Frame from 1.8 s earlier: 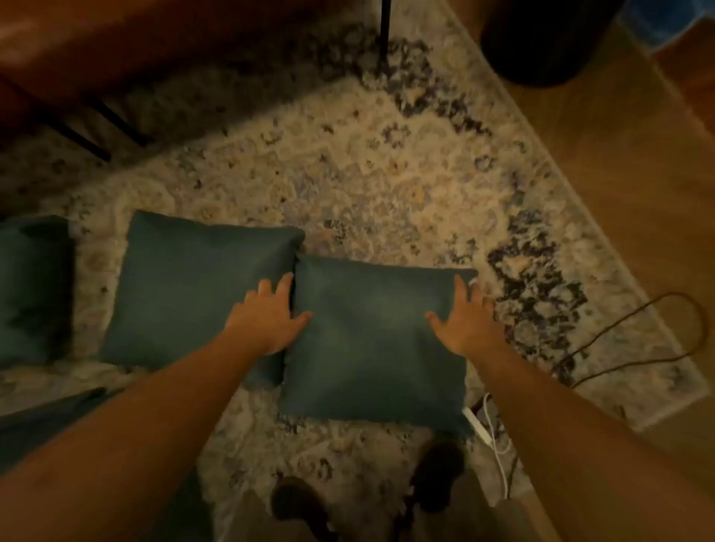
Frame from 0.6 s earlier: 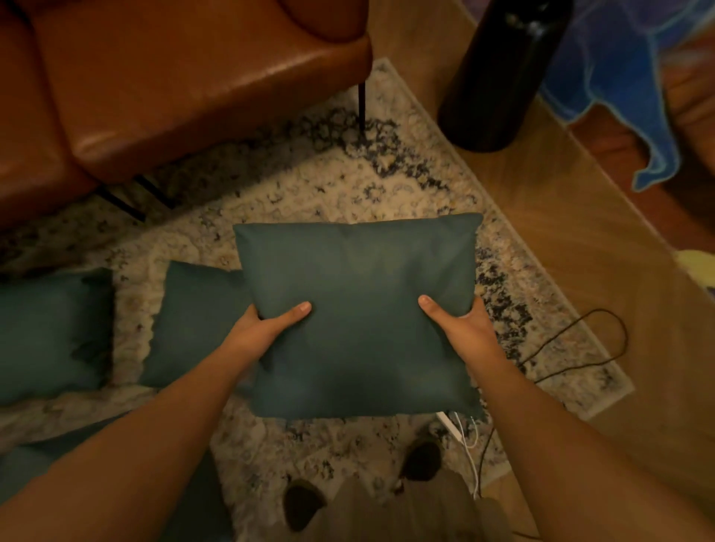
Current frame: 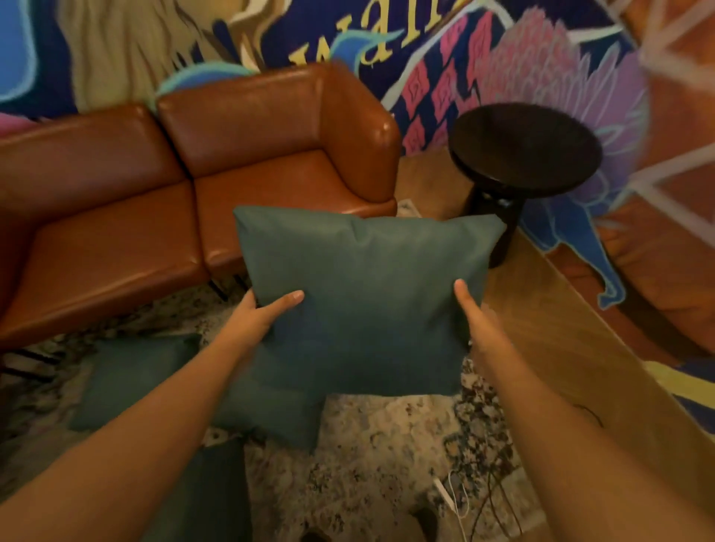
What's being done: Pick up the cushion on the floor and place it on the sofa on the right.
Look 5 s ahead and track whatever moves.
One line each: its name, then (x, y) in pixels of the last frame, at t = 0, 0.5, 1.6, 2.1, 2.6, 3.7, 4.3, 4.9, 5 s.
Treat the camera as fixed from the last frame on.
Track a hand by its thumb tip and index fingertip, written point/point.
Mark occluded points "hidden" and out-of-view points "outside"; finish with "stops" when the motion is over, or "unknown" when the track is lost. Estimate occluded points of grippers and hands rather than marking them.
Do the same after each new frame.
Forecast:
teal square cushion: (363, 302) (382, 249) (324, 93) (298, 61) (251, 64) (273, 102) (278, 132) stops
left hand: (303, 295)/(287, 281) (281, 214)/(252, 203) (250, 28)/(240, 38) (230, 7)/(242, 23) (171, 32)/(189, 47) (236, 51)/(216, 65) (236, 93)/(220, 104) stops
right hand: (454, 276)/(451, 279) (516, 207)/(494, 220) (408, 25)/(407, 65) (353, 3)/(353, 9) outside/(297, 20) (303, 52)/(306, 49) (302, 84)/(308, 69) (305, 85)/(317, 82) (305, 84)/(316, 80)

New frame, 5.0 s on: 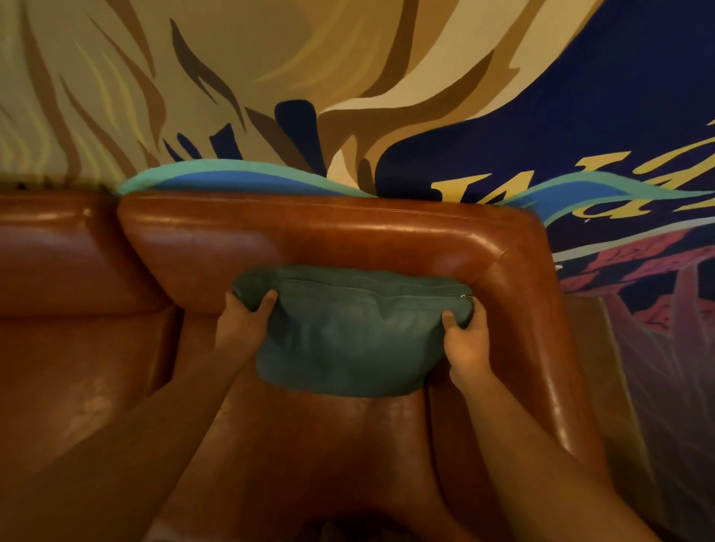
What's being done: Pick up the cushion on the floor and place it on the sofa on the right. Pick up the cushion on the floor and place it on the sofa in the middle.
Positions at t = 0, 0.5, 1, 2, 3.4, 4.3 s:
teal square cushion: (352, 331) (346, 341) (341, 379) stops
left hand: (275, 292)/(244, 293) (299, 320)/(255, 278) (309, 456)/(261, 403) outside outside outside
right hand: (445, 311)/(471, 296) (405, 343)/(427, 306) (380, 453)/(406, 383) outside outside outside

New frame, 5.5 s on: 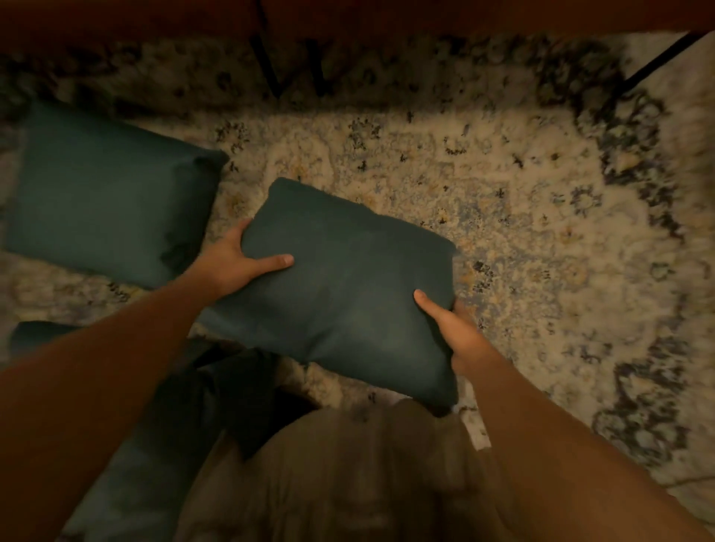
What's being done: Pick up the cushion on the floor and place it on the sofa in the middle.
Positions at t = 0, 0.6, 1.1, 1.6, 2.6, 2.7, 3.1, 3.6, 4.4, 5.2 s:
teal square cushion: (341, 293) (299, 193) hidden hidden hidden hidden outside outside outside outside

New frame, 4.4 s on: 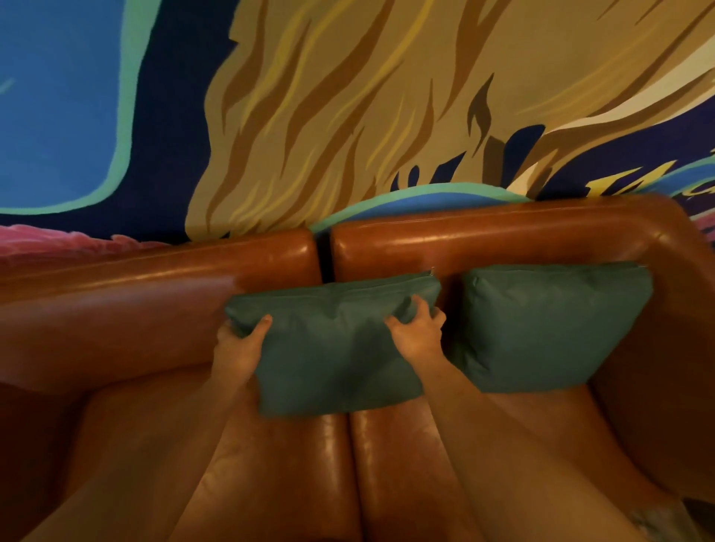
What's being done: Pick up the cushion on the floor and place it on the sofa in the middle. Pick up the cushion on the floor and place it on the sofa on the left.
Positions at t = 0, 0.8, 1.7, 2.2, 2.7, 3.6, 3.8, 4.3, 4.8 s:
teal square cushion: (335, 346) (363, 332) stops
left hand: (258, 319)/(247, 325) (318, 515)/(242, 488) outside outside outside outside outside outside unknown
right hand: (387, 315)/(415, 295) (392, 439)/(396, 379) outside outside outside outside outside outside unknown

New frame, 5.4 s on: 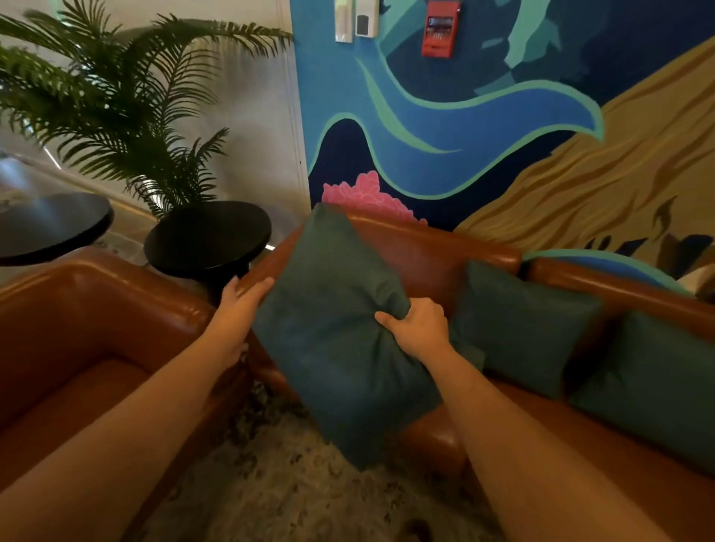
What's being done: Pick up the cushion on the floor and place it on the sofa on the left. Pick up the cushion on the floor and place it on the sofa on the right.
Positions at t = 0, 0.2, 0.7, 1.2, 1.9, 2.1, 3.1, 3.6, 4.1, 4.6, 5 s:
teal square cushion: (346, 335) (372, 329) (391, 285) (397, 229) (365, 304) (367, 314) (392, 306) stops
left hand: (270, 276)/(238, 276) (315, 234)/(266, 232) (354, 202)/(353, 211) (356, 191)/(350, 208) (366, 238)/(354, 234) (368, 238)/(375, 230) (377, 246)/(366, 227) (336, 281)/(322, 260) (297, 340)/(268, 317) (289, 462)/(230, 451) outside
right hand: (375, 310)/(391, 320) (394, 300)/(411, 308) (433, 256)/(449, 256) (447, 216)/(444, 219) (391, 246)/(398, 220) (404, 247)/(407, 246) (397, 249)/(399, 237) (355, 282)/(359, 264) (320, 328)/(320, 302) (308, 424)/(293, 389) outside/(226, 507)

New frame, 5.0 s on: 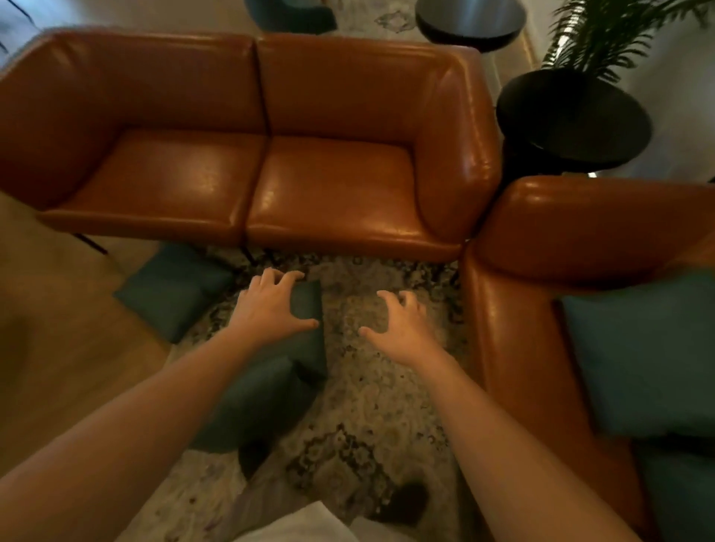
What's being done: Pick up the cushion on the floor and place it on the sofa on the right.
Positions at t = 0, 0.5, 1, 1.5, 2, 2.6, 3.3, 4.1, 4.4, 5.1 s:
teal square cushion: (255, 405) (255, 405) (255, 405) (252, 410) (238, 344) (276, 206) (382, 166) (383, 144) (366, 120) (374, 131)
left hand: (323, 321)/(299, 271) (207, 342)/(196, 305) (196, 397)/(185, 362) (199, 403)/(199, 385) (147, 336)/(148, 329) (114, 212)/(141, 204) (316, 122)/(291, 96) (359, 34)/(355, 36) (328, 12)/(328, 19) (340, 25)/(311, 27)
right hand: (359, 326)/(379, 292) (250, 348)/(277, 314) (250, 386)/(259, 346) (260, 378)/(267, 362) (260, 294)/(296, 298) (306, 232)/(301, 248) (442, 94)/(459, 101) (466, 71)/(482, 76) (447, 61)/(437, 86) (429, 49)/(449, 55)

